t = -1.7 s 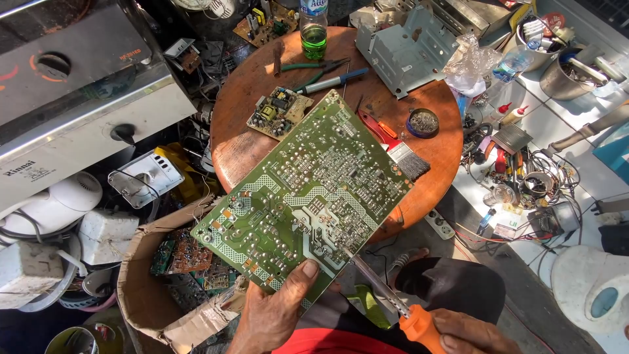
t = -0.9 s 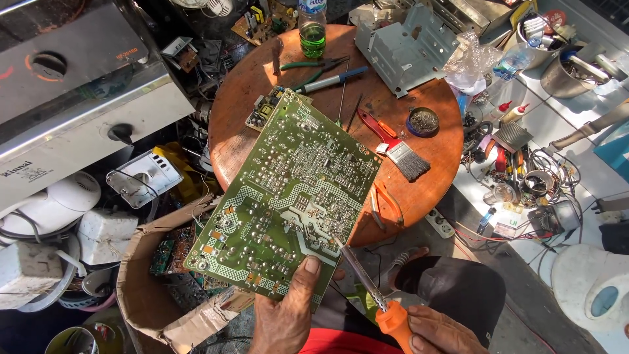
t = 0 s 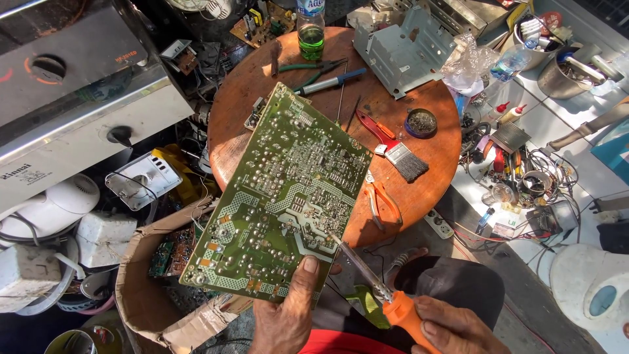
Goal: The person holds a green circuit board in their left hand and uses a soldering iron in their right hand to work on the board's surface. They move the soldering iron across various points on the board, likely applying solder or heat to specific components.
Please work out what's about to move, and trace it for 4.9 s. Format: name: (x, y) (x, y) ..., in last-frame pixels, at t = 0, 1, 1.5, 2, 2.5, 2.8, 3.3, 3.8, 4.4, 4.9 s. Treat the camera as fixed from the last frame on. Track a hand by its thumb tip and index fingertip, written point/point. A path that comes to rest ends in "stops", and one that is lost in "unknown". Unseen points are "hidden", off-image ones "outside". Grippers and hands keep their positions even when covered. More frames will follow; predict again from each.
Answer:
large green circuit board: (281, 197) (283, 194) (295, 192) (310, 192) (318, 192) (311, 189) (304, 189) (303, 191) stops
orange-handled soldering iron: (392, 302) (402, 307) (407, 310) (423, 315) (431, 320) (423, 317) (420, 313) stops
left hand: (310, 260)/(311, 245) (288, 305)/(302, 257) (303, 256)/(310, 246) (309, 256)/(325, 272) (311, 263)/(318, 255) (312, 262)/(315, 250) (308, 268)/(309, 250) (309, 262)/(320, 259) (310, 264)/(314, 253) (311, 262)/(321, 263)

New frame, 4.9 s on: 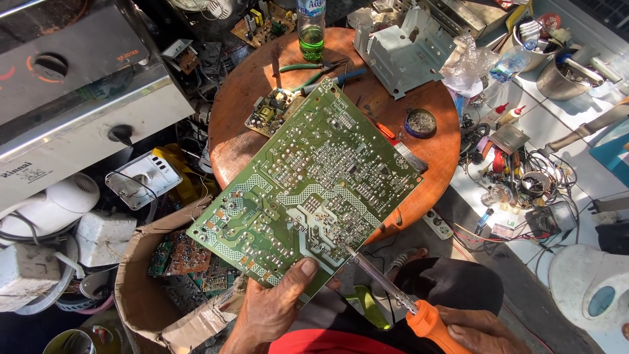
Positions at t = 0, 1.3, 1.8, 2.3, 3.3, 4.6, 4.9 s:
large green circuit board: (306, 192) (310, 190) (306, 189) (309, 193) (300, 192) (299, 206) (298, 204)
orange-handled soldering iron: (416, 311) (418, 304) (413, 304) (416, 303) (413, 309) (399, 307) (392, 307)
left hand: (311, 260)/(321, 261) (313, 258)/(321, 241) (311, 256)/(320, 240) (312, 258)/(312, 254) (310, 257)/(315, 252) (325, 272)/(327, 255) (323, 267)/(320, 252)
right hand: (462, 337)/(441, 310) (466, 322)/(443, 301) (458, 331)/(441, 307) (465, 321)/(445, 299) (462, 337)/(441, 307) (439, 340)/(426, 313) outside/(423, 320)

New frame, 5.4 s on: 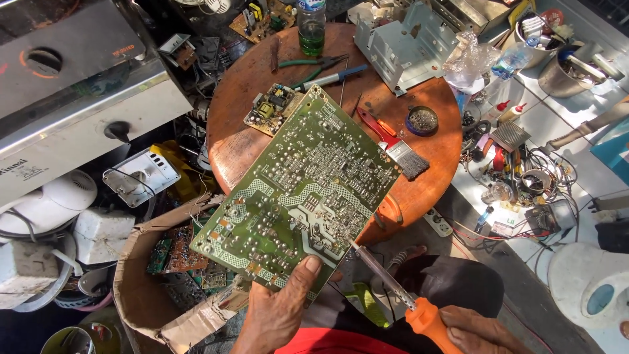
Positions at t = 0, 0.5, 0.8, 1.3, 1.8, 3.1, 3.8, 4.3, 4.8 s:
large green circuit board: (298, 197) (306, 192) (310, 185) (292, 199) stops
orange-handled soldering iron: (415, 308) (411, 301) (397, 278) (371, 268) (361, 265) (360, 261) (360, 264) (358, 263) (354, 262)
left hand: (312, 258)/(317, 253) (310, 255)/(318, 250) (298, 213)/(282, 207) (282, 221)/(277, 212) (277, 223)/(271, 217) stops
right hand: outside/(452, 325) outside/(448, 324) (401, 304)/(407, 286) (375, 282)/(377, 269) (372, 280)/(376, 264) (372, 276)/(382, 265) (371, 278)/(372, 265) (368, 276)/(371, 264) (364, 276)/(365, 264)

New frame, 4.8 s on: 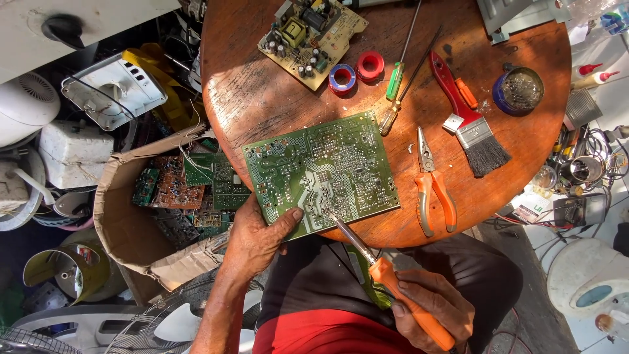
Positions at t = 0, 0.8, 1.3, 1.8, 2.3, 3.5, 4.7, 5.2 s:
orange-handled soldering iron: (388, 278) (388, 279) (387, 280) (381, 284) (391, 277) (389, 281) (375, 287) outside
left hand: (298, 210)/(289, 197) (298, 211)/(288, 196) (298, 211)/(287, 194) (299, 212)/(288, 188) (298, 212)/(287, 184) (298, 210)/(286, 182) (298, 208)/(288, 187) (297, 207)/(284, 193)
right hand: (398, 300)/(403, 285) (395, 306)/(399, 287) (392, 306)/(396, 291) (384, 311)/(395, 293) (398, 302)/(403, 282) (392, 305)/(399, 283) (375, 312)/(384, 296) outside

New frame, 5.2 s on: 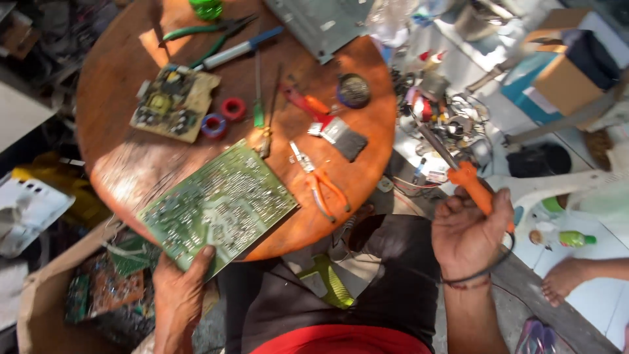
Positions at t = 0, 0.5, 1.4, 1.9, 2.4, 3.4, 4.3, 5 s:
orange-handled soldering iron: (466, 179) outside (390, 85) (417, 153) (408, 183) (370, 119) (325, 284) (314, 285)
left hand: (209, 245)/(198, 239) (206, 240)/(186, 233) (209, 248)/(184, 241) (208, 241)/(188, 233) (207, 243)/(190, 233) (211, 247)/(173, 247) (204, 244)/(193, 229) (205, 244)/(200, 236)
right hand: (499, 193)/(473, 184) outside (379, 79)/(385, 82) (442, 147)/(428, 159) (431, 188)/(418, 180) (365, 133)/(365, 111) (338, 306)/(338, 282) (324, 308)/(325, 285)

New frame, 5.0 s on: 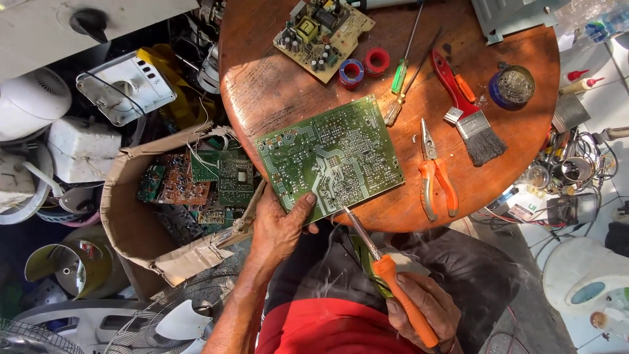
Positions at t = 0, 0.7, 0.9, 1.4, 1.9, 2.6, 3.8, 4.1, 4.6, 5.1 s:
orange-handled soldering iron: (388, 273) (387, 272) (387, 270) (384, 270) (387, 269) (395, 262) (404, 254) stops
right hand: (391, 300)/(401, 279) (387, 302)/(400, 280) (387, 298)/(399, 277) (384, 299)/(397, 278) (386, 296)/(399, 276) (400, 287)/(406, 264) (415, 275)/(416, 254) stops

